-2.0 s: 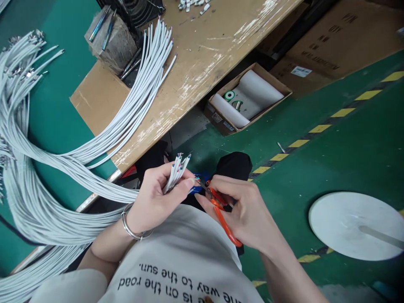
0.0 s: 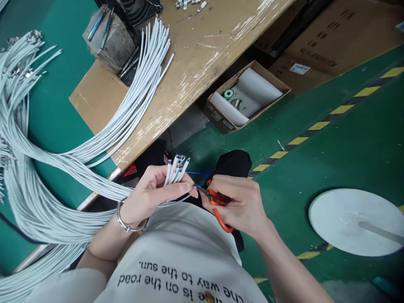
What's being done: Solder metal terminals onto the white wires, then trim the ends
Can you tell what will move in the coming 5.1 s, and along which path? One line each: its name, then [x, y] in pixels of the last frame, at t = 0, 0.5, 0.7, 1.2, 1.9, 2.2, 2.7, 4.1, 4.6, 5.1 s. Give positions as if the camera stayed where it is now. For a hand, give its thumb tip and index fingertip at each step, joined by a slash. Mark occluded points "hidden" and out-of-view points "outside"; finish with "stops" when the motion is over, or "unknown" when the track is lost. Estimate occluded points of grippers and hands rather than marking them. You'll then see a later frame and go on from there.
orange-handled scissors: [214, 199] [242, 192] [257, 189] [209, 192] [209, 193] [208, 194] [328, 179] [209, 192] [209, 194] hidden
left hand: [196, 185]/[193, 193] [189, 187]/[190, 199] [188, 170]/[189, 179] [188, 174]/[189, 184] [191, 178]/[188, 187] [191, 179]/[189, 189] [188, 182]/[187, 193] [193, 174]/[190, 183] [192, 178]/[188, 187] [186, 177]/[186, 187]

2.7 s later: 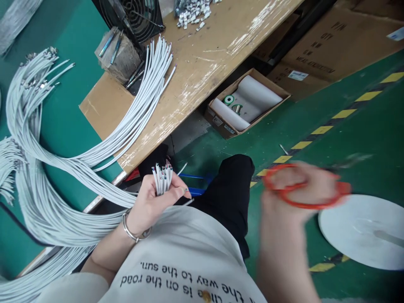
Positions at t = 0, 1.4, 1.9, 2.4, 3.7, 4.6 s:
orange-handled scissors: [322, 181] [211, 195] [210, 197] hidden [209, 195] [206, 196]
left hand: [191, 185]/[190, 196] [194, 177]/[192, 186] [194, 180]/[190, 189] [188, 181]/[188, 190] [193, 179]/[189, 188] [194, 181]/[191, 190]
right hand: [284, 161]/[289, 196] [204, 186]/[220, 205] [204, 186]/[221, 206] unknown

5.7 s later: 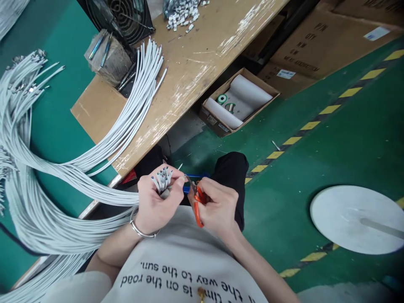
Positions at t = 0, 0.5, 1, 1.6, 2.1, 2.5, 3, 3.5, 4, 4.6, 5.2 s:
orange-handled scissors: [198, 197] [339, 192] [262, 170] [208, 170] [212, 173] [239, 169] [225, 178] [229, 173] [212, 190] [203, 195] [203, 194]
bundle of white wires: [72, 175] [68, 179] [67, 182] [70, 181] [71, 178] [73, 179] stops
left hand: [183, 178]/[184, 186] [175, 160]/[181, 162] [176, 166]/[183, 162] [185, 180]/[180, 184] [185, 177]/[181, 186] [188, 179]/[178, 189] [193, 184]/[179, 192] [189, 179]/[184, 182] [177, 168]/[182, 176] [177, 171]/[184, 181] [175, 170]/[183, 181]
right hand: [185, 187]/[195, 198] [317, 177]/[321, 204] [237, 165]/[247, 176] [182, 171]/[185, 171] [183, 177]/[185, 175] [216, 159]/[208, 168] [197, 170]/[205, 187] [205, 168]/[202, 175] [194, 184]/[216, 200] [197, 187]/[218, 204] [198, 187]/[217, 205]

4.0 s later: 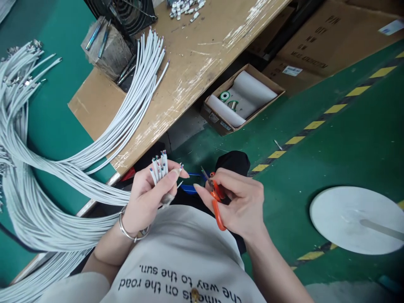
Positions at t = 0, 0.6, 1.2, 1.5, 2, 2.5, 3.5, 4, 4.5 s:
orange-handled scissors: [214, 191] [204, 196] [205, 195] [205, 194] [205, 194] [204, 191] [201, 190] [243, 171] [222, 181]
left hand: [178, 168]/[184, 176] [178, 171]/[186, 181] [177, 170]/[184, 181] [177, 171]/[186, 180] [176, 170]/[183, 180] [180, 172]/[185, 181] [185, 171]/[191, 185] [172, 166]/[181, 179] [175, 166]/[181, 180]
right hand: [195, 184]/[219, 201] [198, 188]/[220, 206] [199, 187]/[219, 207] [198, 187]/[220, 206] [198, 185]/[218, 205] [203, 182]/[211, 200] [192, 184]/[196, 196] [222, 157]/[230, 178] [196, 174]/[195, 179]

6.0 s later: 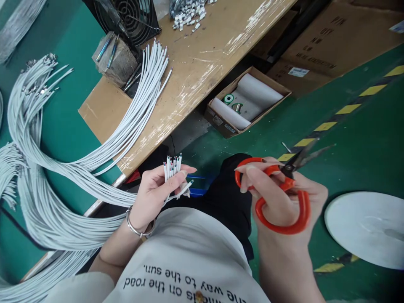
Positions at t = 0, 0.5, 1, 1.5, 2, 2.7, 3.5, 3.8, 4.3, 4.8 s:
orange-handled scissors: [283, 180] [284, 177] [227, 182] [227, 178] [229, 179] [241, 180] [229, 194] [217, 198] [270, 189] [248, 185]
bundle of white wires: [79, 176] [80, 175] [81, 175] [82, 175] [83, 173] [83, 173] [85, 170] [85, 171] [82, 174] [81, 174]
left hand: [187, 171]/[193, 171] [189, 176]/[189, 174] [194, 178]/[191, 182] [197, 187]/[193, 190] [197, 184]/[191, 186] [197, 179]/[187, 186] [198, 175]/[198, 182] [198, 178]/[196, 183] [190, 175]/[196, 170] [190, 173]/[184, 177]
right hand: [243, 166]/[250, 194] [237, 167]/[245, 190] [197, 176]/[196, 172] [197, 173]/[197, 178] [194, 180]/[200, 175] [212, 169]/[207, 169] [203, 188]/[225, 201] [202, 194]/[225, 206] [236, 176]/[252, 197] [218, 176]/[217, 175]

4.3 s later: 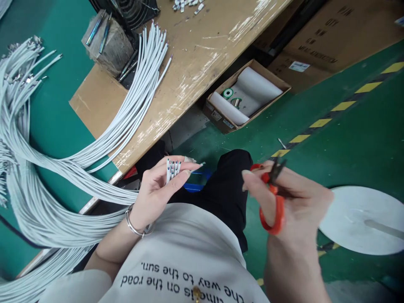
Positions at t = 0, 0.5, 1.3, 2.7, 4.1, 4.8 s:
orange-handled scissors: [271, 187] [250, 183] [261, 165] [209, 190] [238, 173] [200, 187]
left hand: [189, 172]/[195, 167] [189, 170]/[183, 174] [198, 185]/[189, 186] [182, 168]/[188, 181] [178, 166]/[181, 178] [177, 168]/[182, 180]
right hand: [236, 174]/[253, 195] [218, 174]/[217, 172] [230, 151]/[230, 173] [204, 184]/[220, 202] [224, 158]/[231, 182] [200, 181]/[212, 197]

